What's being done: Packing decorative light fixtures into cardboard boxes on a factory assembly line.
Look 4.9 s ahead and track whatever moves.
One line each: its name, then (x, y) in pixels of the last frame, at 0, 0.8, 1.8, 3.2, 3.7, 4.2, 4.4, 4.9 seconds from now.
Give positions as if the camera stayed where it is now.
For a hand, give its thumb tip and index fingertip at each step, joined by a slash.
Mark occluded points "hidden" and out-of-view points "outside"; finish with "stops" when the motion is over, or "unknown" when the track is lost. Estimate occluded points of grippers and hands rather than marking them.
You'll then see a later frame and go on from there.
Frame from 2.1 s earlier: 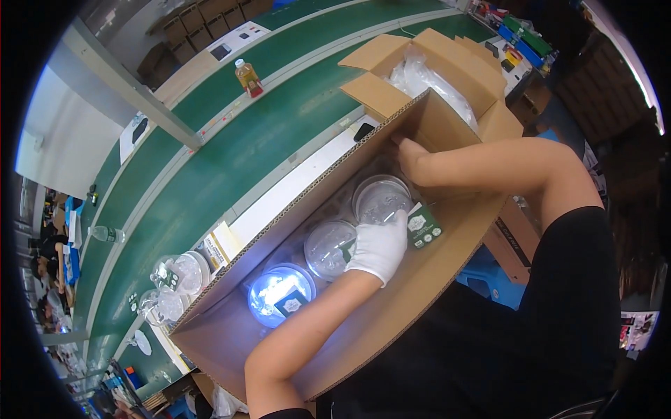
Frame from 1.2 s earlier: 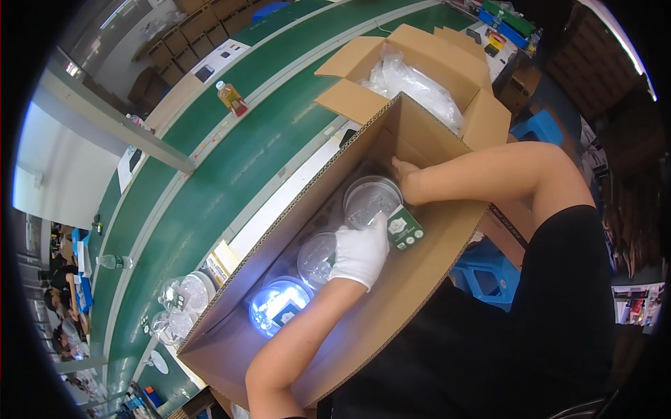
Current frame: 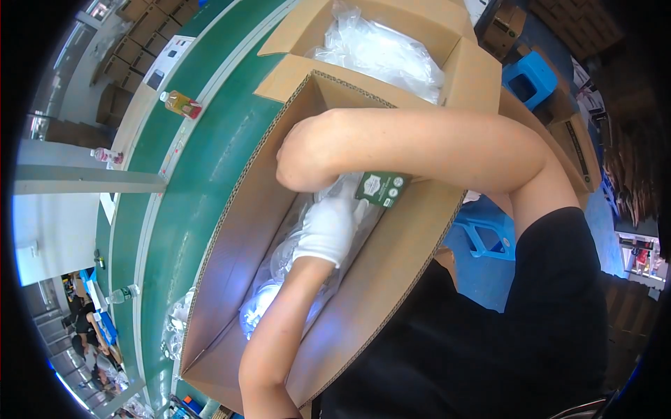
long open cardboard box: (315, 246) (315, 246) (315, 246) (315, 246) (315, 246) (327, 254) (318, 246) (292, 217)
clear dome light with green tag: (341, 197) (339, 180) (335, 202) (335, 202) (335, 202) (346, 197) (342, 187) (366, 162)
left hand: (364, 203)/(354, 181) (364, 202)/(354, 199) (219, 304)/(224, 303) (313, 277)/(286, 240) (259, 334)/(244, 309) outside/(225, 395) (243, 376)/(240, 356) (291, 353)/(283, 342)
right hand: (323, 169)/(313, 172) (344, 124)/(302, 76) (330, 75)/(302, 54) (328, 82)/(291, 62) (331, 103)/(290, 69) (380, 333)/(370, 326) (373, 337)/(365, 332) (377, 364)/(364, 365)

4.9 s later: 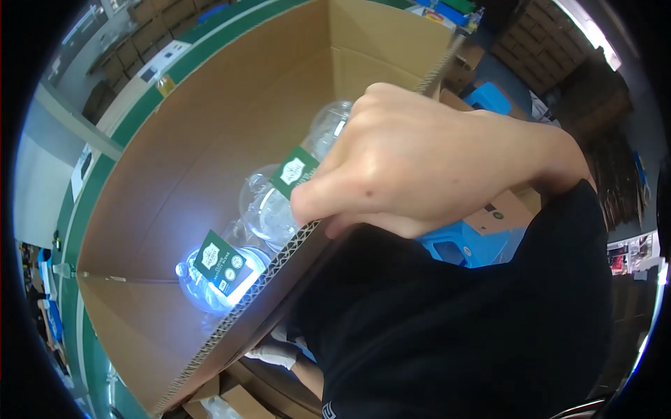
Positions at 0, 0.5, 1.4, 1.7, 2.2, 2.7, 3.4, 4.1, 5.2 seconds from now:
long open cardboard box: (257, 189) (412, 159) (483, 216) (470, 209) (455, 221) (453, 242) (439, 277) (414, 268) (412, 268)
clear dome light with green tag: (333, 128) hidden hidden (491, 246) (473, 260) (469, 293) (431, 299) (403, 302) (400, 304)
left hand: (239, 344)/(231, 335) (275, 238)/(257, 222) (381, 217)/(380, 211) (375, 216)/(375, 210) (360, 218)/(359, 212) (359, 217)/(358, 211) (354, 221)/(355, 214) (319, 246)/(320, 238) (263, 295)/(262, 291)
right hand: (348, 214)/(329, 214) (590, 214)/(594, 185) (535, 256)/(537, 247) (494, 258)/(492, 249) (455, 265)/(456, 260) (470, 297)/(475, 293) (442, 300)/(443, 297) (401, 283)/(400, 286) (414, 263)/(416, 257)

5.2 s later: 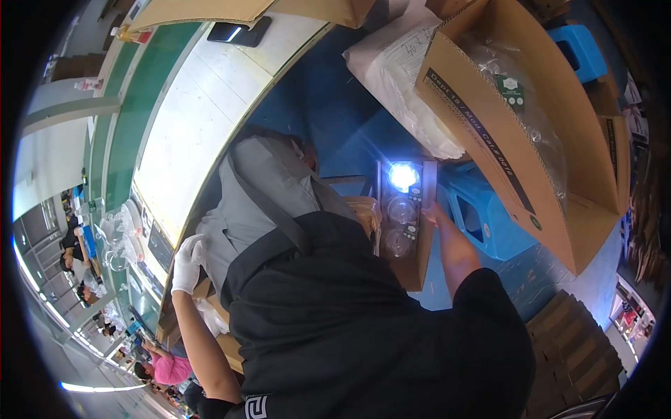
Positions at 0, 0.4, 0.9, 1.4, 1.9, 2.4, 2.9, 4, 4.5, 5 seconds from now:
long open cardboard box: (405, 220) (419, 192) (377, 188) stops
clear plastic sheet: hidden hidden hidden hidden hidden hidden outside hidden (76, 163) (98, 185)
left hand: (199, 241)/(203, 234) (199, 239)/(200, 234) (193, 253)/(181, 245) (180, 236)/(167, 234) (184, 225)/(172, 225) (185, 231)/(174, 230) (187, 238)/(174, 235) (133, 220)/(122, 199) (122, 235)/(104, 222) (93, 199)/(91, 203)
right hand: (421, 207)/(428, 199) (420, 200)/(425, 190) (402, 148)/(410, 148) (279, 106)/(276, 97) (62, 339)/(52, 333) outside outside unknown

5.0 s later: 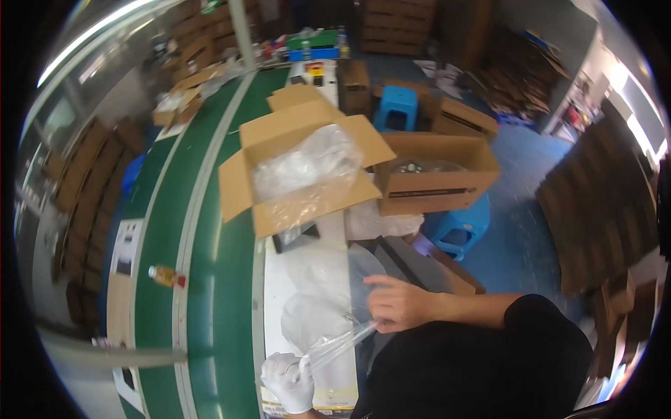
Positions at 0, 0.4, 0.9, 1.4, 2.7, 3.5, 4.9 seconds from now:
clear plastic sheet: (330, 319) (404, 283) (449, 239) (450, 274) (447, 296) (435, 283) (431, 280)
left hand: (308, 357)/(305, 365) (341, 278)/(338, 289) (416, 205)/(414, 207) (432, 233)/(433, 233) (431, 263)/(432, 267) (428, 261)/(430, 265) (428, 254)/(426, 257)
right hand: (378, 326)/(380, 318) (448, 292)/(450, 287) (503, 249)/(503, 248) (491, 294)/(490, 294) (451, 310)/(457, 299) (465, 289)/(466, 294) (458, 302)/(458, 303)

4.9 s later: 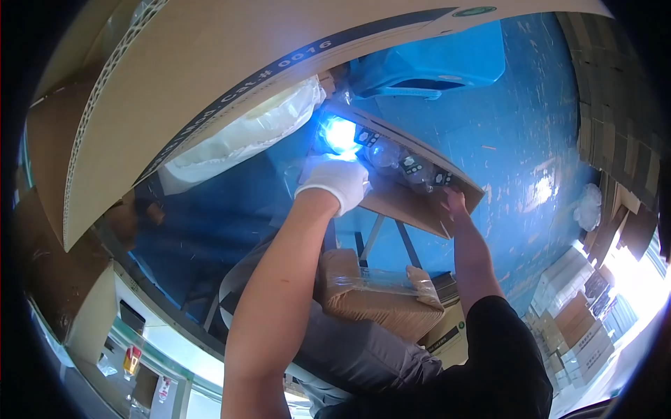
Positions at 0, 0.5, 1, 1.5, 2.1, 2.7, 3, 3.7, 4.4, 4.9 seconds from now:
clear plastic sheet: (388, 180) (380, 176) (366, 163) (363, 181) (375, 210) (381, 207) (382, 184) (300, 182) (365, 163) (392, 161)
left hand: (355, 186)/(354, 188) (361, 179)/(362, 183) (347, 167)/(350, 168) (362, 171)/(365, 174) (341, 147)/(343, 147) (335, 153)/(336, 151) (345, 155)/(345, 151) (387, 237)/(382, 234) (378, 241)/(373, 240) (378, 246)/(371, 242)
right hand: (445, 185)/(447, 181) (455, 182)/(461, 179) (445, 177)/(455, 165) (387, 182)/(387, 170) (488, 219)/(490, 213) (472, 212)/(473, 210) (467, 197)/(469, 197) (396, 189)/(397, 174) (343, 165)/(348, 150) (340, 163)/(342, 146)

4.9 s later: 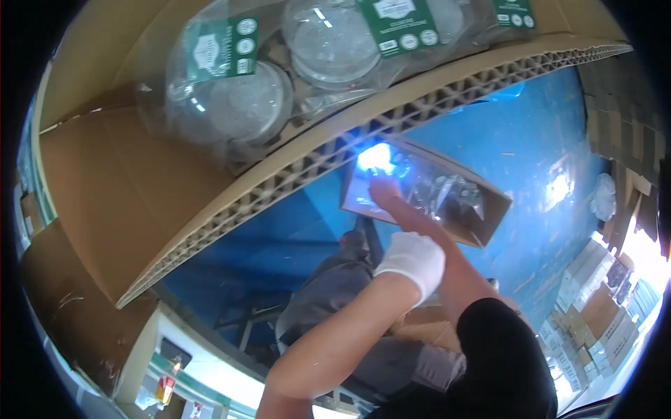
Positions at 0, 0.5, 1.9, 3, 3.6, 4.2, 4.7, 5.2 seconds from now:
clear plastic sheet: (425, 189) (425, 190) (389, 222) hidden hidden hidden hidden hidden
left hand: (421, 267)/(412, 264) (412, 267)/(410, 265) (423, 284)/(414, 281) (319, 403)/(309, 405) (376, 396)/(368, 393) (406, 400)/(401, 394) outside outside
right hand: (359, 192)/(358, 175) (418, 207)/(416, 206) (417, 209)/(418, 204) (261, 377)/(241, 376) (241, 368)/(220, 361) (358, 415)/(361, 411) (375, 416)/(374, 415) outside

